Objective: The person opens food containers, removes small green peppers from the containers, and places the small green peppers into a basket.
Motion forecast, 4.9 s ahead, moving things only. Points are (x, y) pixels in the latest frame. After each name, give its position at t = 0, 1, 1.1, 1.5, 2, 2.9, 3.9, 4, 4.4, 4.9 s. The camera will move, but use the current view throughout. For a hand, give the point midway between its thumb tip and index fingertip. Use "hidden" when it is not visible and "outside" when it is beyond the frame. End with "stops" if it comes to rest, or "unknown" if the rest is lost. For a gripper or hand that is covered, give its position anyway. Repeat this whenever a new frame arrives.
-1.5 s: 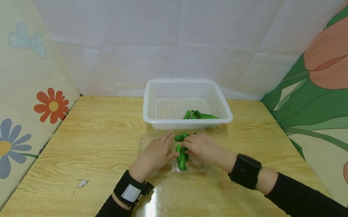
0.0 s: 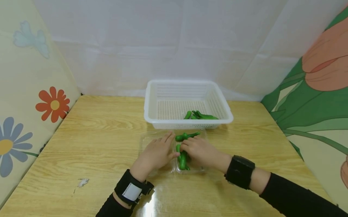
small green pepper: (183, 159) (184, 154) (184, 152) (188, 144) (197, 132) (206, 119) stops
right hand: (191, 154) (195, 148) (196, 147) (199, 141) (210, 130) (221, 118) (223, 115) (224, 115) (225, 116) (222, 118)

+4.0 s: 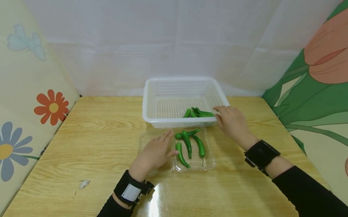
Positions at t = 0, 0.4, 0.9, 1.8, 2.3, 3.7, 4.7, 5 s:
right hand: (223, 112) (224, 113) (221, 116) (210, 130) (203, 139) (201, 147) stops

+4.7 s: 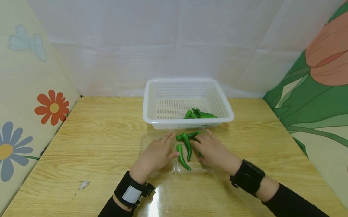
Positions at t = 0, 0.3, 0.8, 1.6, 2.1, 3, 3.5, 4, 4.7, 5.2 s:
small green pepper: (199, 149) hidden hidden (198, 141) (199, 138) (200, 121) (208, 113) (210, 113) (211, 116) (208, 115)
right hand: (201, 151) (200, 151) (201, 147) (207, 143) (210, 137) (215, 125) (222, 118) stops

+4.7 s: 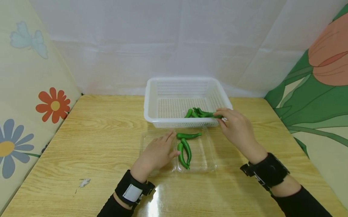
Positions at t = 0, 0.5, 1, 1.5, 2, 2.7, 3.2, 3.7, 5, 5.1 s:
small green pepper: (188, 151) (188, 151) (188, 151) (188, 151) (188, 151) (188, 151) (188, 151) (188, 150) (186, 143) (186, 142)
right hand: (224, 118) (224, 118) (214, 125) (206, 132) (201, 138) (196, 147) (193, 149) (191, 149) (193, 142) (193, 142)

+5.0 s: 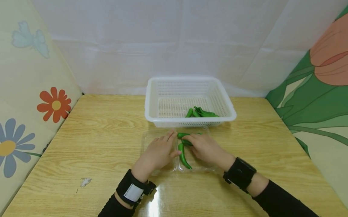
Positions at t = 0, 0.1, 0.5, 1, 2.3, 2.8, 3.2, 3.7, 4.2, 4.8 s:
small green pepper: (188, 143) (188, 142) (188, 139) (190, 134) (200, 114) (200, 114) (199, 115) hidden hidden hidden
right hand: (193, 142) (194, 141) (195, 140) (199, 134) (210, 115) (210, 115) (209, 117) (208, 122) (202, 134) (199, 139)

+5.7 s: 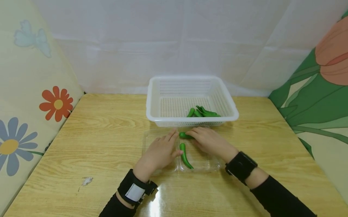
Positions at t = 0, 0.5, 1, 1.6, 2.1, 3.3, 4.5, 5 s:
small green pepper: (185, 136) (188, 137) (189, 139) (197, 134) (206, 117) (207, 108) (210, 107) (210, 107)
right hand: (197, 138) (196, 139) (199, 139) (208, 135) (217, 120) (218, 118) (203, 147) (196, 158)

